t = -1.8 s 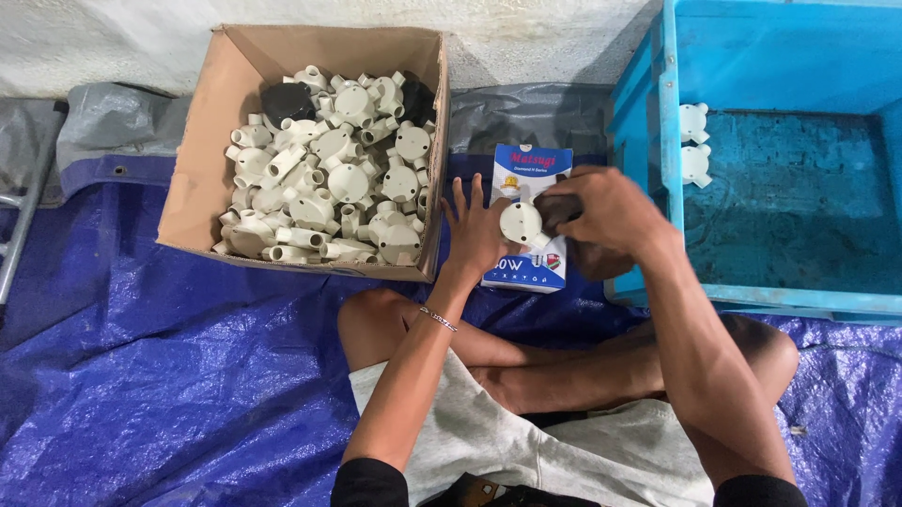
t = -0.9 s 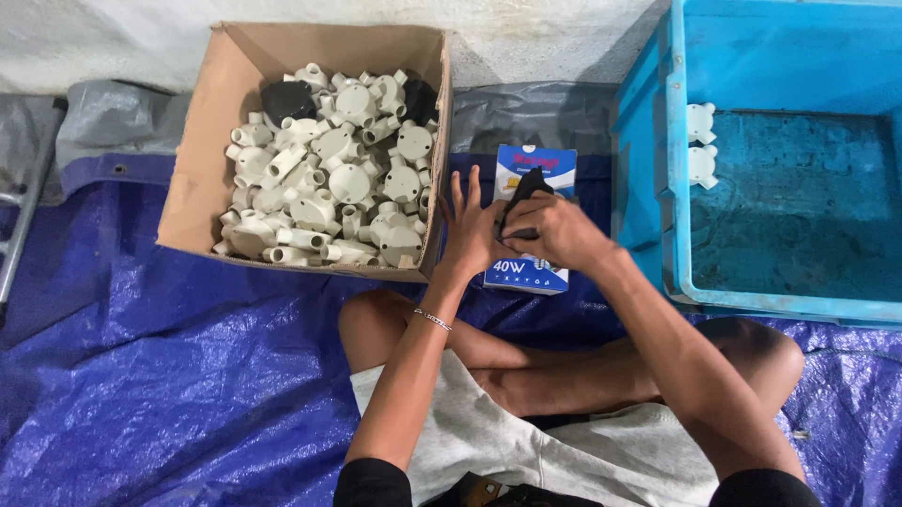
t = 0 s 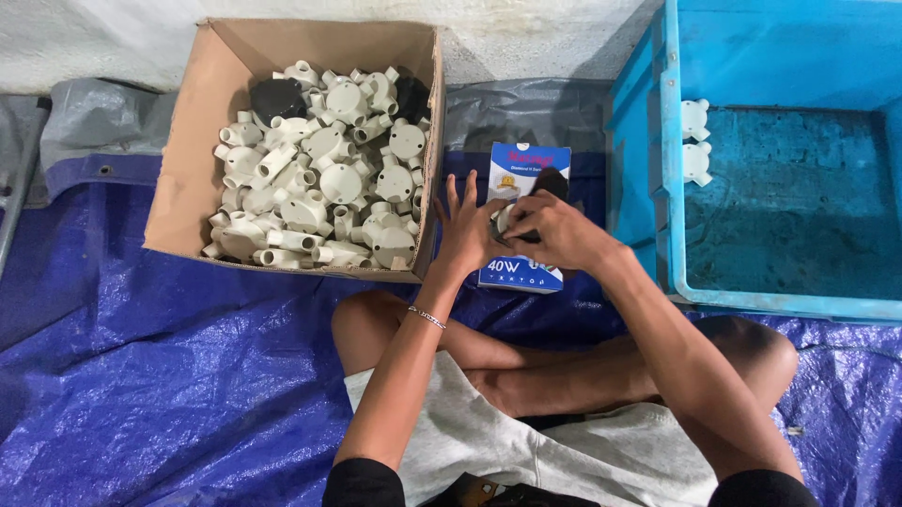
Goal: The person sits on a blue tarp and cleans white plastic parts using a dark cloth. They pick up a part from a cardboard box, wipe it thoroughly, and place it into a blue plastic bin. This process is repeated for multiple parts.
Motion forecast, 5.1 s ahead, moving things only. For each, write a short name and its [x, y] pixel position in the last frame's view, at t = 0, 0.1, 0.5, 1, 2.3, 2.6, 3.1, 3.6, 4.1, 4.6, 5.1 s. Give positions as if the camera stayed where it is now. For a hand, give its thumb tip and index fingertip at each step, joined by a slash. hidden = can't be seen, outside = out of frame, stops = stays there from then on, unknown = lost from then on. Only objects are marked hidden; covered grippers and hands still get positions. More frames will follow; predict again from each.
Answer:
white plastic junction box: [506, 220] [515, 222] [512, 218] [513, 222] [513, 235] [515, 243] [516, 238] [515, 242] stops
dark brown cloth: [538, 204] [555, 226] [539, 207] [532, 205] [531, 218] [537, 216] [536, 216] [553, 250] [538, 238] [548, 246] [544, 231]
left hand: [520, 253]/[507, 206] [517, 252]/[508, 205] [515, 249]/[506, 204] [515, 255]/[507, 205] [518, 269]/[504, 230] [525, 272]/[511, 226] [524, 271]/[511, 224] [522, 271]/[509, 225] [526, 271]/[511, 225] [523, 269]/[510, 226] [492, 254]/[513, 226]
right hand: [511, 246]/[504, 241] [528, 235]/[522, 229] [521, 245]/[517, 236] [526, 240]/[525, 229] [523, 242]/[523, 229] [532, 236]/[528, 224] [535, 243]/[527, 234] [549, 238]/[538, 228] [530, 220]/[532, 211] [537, 249]/[536, 234] [529, 234]/[534, 227]

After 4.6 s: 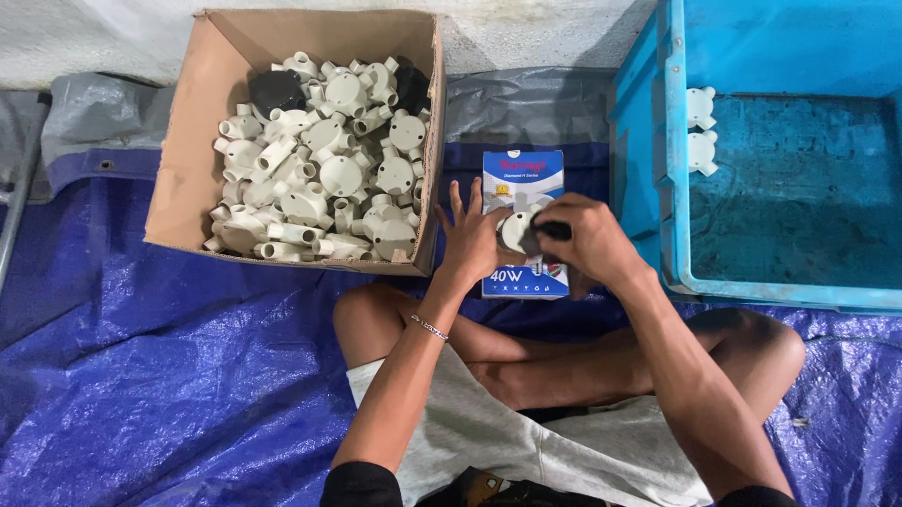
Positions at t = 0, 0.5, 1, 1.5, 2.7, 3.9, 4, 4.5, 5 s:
dark brown cloth: [550, 237] [546, 222] [535, 217] [523, 212] [528, 222] [530, 233] [530, 229] [526, 233] [542, 232]
left hand: [524, 260]/[512, 217] [493, 246]/[514, 217] [517, 251]/[510, 216] [497, 241]/[510, 217] [514, 258]/[505, 227] [493, 235]/[506, 222] [499, 241]/[508, 225] [519, 260]/[506, 226] [525, 259]/[519, 221]
right hand: [538, 240]/[537, 225] [530, 225]/[536, 218] [535, 226]/[515, 212] [518, 241]/[509, 234] [514, 253]/[501, 223] [514, 254]/[510, 229] [515, 244]/[508, 217] [510, 257]/[505, 234] [524, 235]/[524, 216]

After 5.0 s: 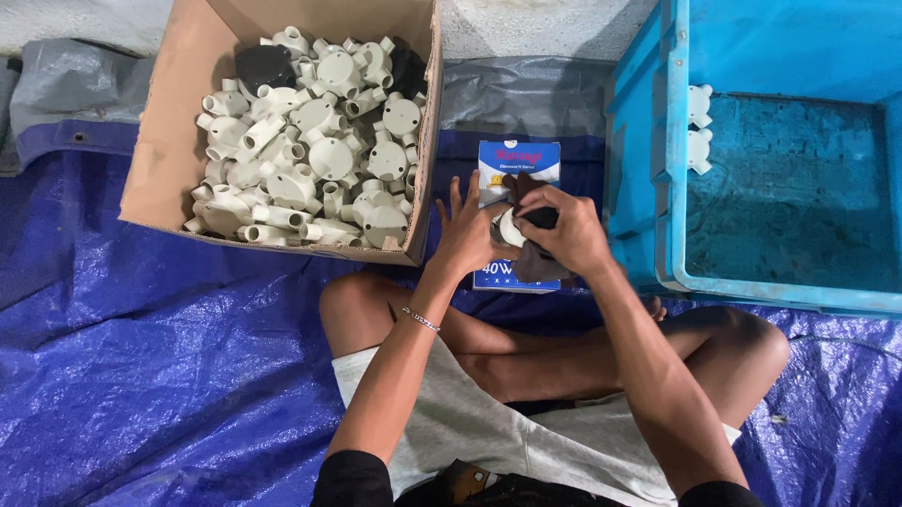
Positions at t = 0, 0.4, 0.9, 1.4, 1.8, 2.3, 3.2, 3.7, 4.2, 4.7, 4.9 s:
left hand: [518, 251]/[513, 212] [498, 236]/[512, 210] [504, 245]/[503, 216] [513, 252]/[504, 213] [508, 254]/[500, 222] [513, 253]/[501, 214] [510, 254]/[497, 222] [514, 257]/[502, 222] [517, 254]/[502, 215] [529, 254]/[498, 207] [525, 253]/[501, 209]
right hand: [518, 227]/[519, 207] [517, 223]/[517, 207] [510, 245]/[503, 228] [511, 224]/[507, 209] [504, 246]/[501, 231] [504, 225]/[503, 211] [508, 237]/[499, 219] [508, 234]/[499, 219] [507, 226]/[500, 217] [512, 222]/[505, 206] [514, 215]/[508, 191]

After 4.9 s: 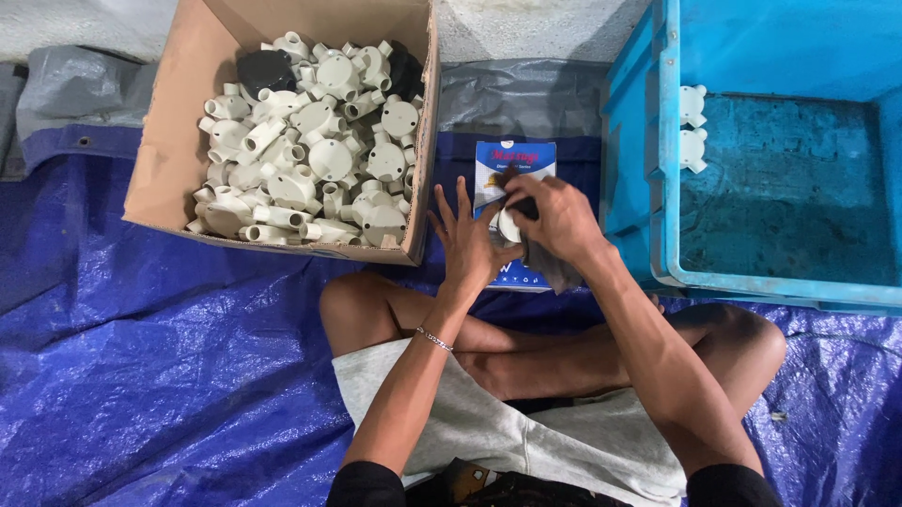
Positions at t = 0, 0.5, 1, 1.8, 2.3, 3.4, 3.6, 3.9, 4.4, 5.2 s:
dark brown cloth: [533, 223] [524, 225] [523, 227] [526, 223] [532, 208] [544, 206] [527, 216] [550, 207] [546, 218] [526, 205]
right hand: [510, 214]/[504, 189] [510, 236]/[496, 202] [506, 233]/[502, 213] [507, 243]/[501, 222] [514, 211]/[510, 194] [525, 212]/[526, 196] [508, 229]/[503, 216] [536, 210]/[535, 197] [533, 228]/[533, 214] [507, 219]/[505, 208]

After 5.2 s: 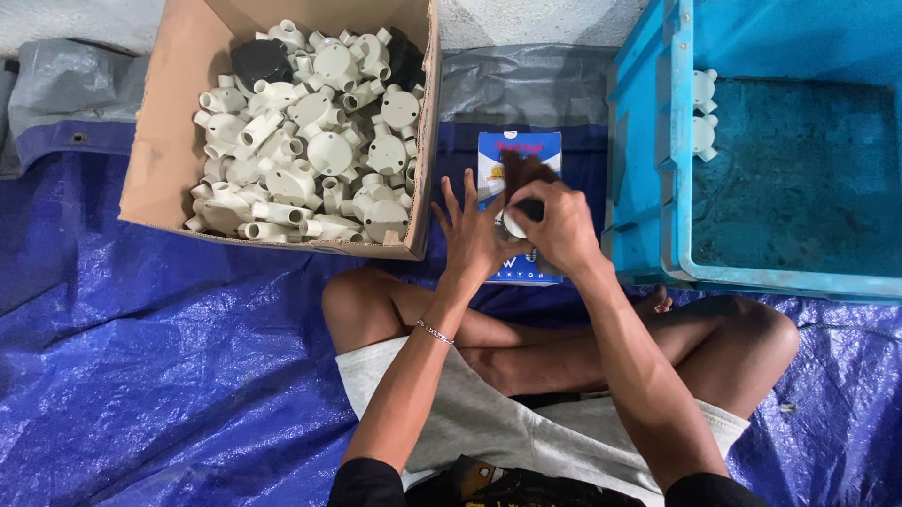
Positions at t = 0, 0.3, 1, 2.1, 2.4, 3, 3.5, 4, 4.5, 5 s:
dark brown cloth: [530, 197] [561, 209] [552, 201] [535, 195] [553, 204] [543, 198] stops
right hand: [510, 212]/[508, 201] [540, 213]/[543, 198] [529, 199]/[533, 185] [521, 211]/[518, 199] [534, 205]/[535, 193] [525, 203]/[525, 192] [532, 199]/[535, 189] [527, 201]/[527, 190] [527, 202]/[526, 193] [526, 207]/[524, 196]

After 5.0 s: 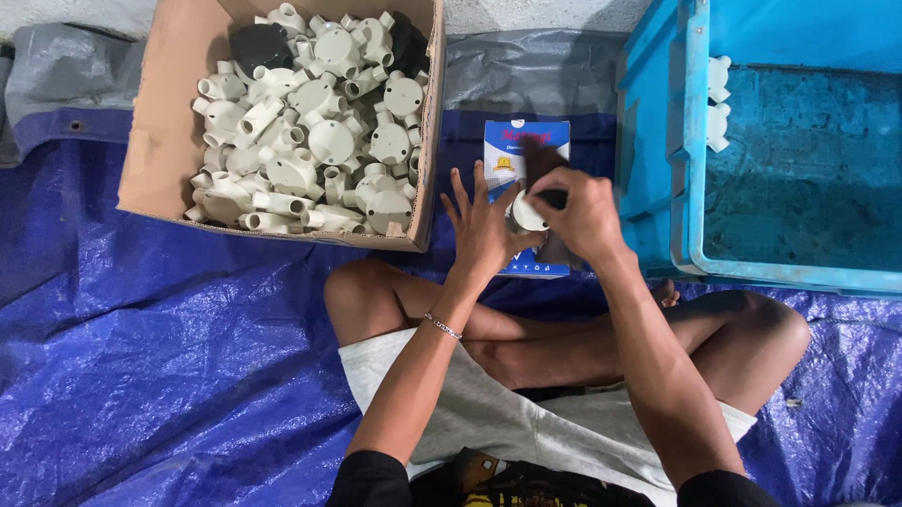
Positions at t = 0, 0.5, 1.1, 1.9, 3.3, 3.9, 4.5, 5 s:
dark brown cloth: [550, 196] [540, 207] [546, 215] [576, 205] [550, 212] stops
left hand: [543, 244]/[518, 187] [544, 243]/[516, 192] [541, 243]/[515, 195] [534, 205]/[520, 213] [533, 247]/[518, 196] stops
right hand: [531, 201]/[529, 191] [520, 213]/[515, 200] [530, 229]/[520, 211] [563, 192]/[568, 183] [531, 227]/[524, 212] [522, 211]/[515, 198] [524, 212]/[518, 176] [534, 205]/[532, 162]

